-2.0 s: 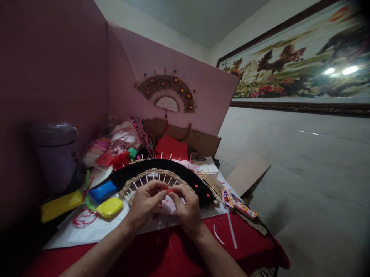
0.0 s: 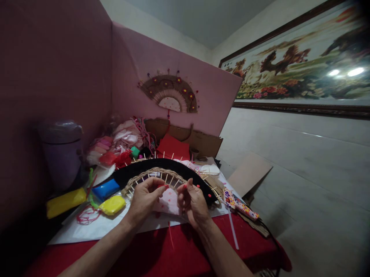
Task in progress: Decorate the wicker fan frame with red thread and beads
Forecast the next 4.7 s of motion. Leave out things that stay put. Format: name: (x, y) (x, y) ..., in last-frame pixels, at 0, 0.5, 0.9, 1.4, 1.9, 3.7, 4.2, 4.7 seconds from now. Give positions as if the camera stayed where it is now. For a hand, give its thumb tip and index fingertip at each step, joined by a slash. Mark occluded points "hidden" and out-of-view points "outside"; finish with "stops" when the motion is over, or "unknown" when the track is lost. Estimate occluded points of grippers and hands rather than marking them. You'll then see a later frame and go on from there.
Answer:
red clay lump: (166, 186) (169, 186) (175, 201) (169, 214) (162, 228) stops
small red clay bead: (185, 187) (182, 186) (180, 185) (178, 189) hidden hidden hidden hidden
floral hot glue gun: (238, 204) (238, 204) (238, 204) (238, 204) (238, 204) (242, 188) (214, 176) (208, 170)
left hand: (169, 186)/(166, 186) (170, 185)/(168, 185) (176, 199)/(175, 200) (173, 222)/(165, 227) (176, 195)/(171, 204) (171, 184)/(170, 194) (174, 186)/(172, 196) (174, 188)/(172, 197)
right hand: (188, 179)/(179, 189) (184, 182)/(177, 195) (181, 184)/(180, 182) (178, 186)/(179, 186) (169, 196)/(169, 192) (230, 189)/(236, 203) (206, 179)/(212, 189) (200, 174)/(208, 182)

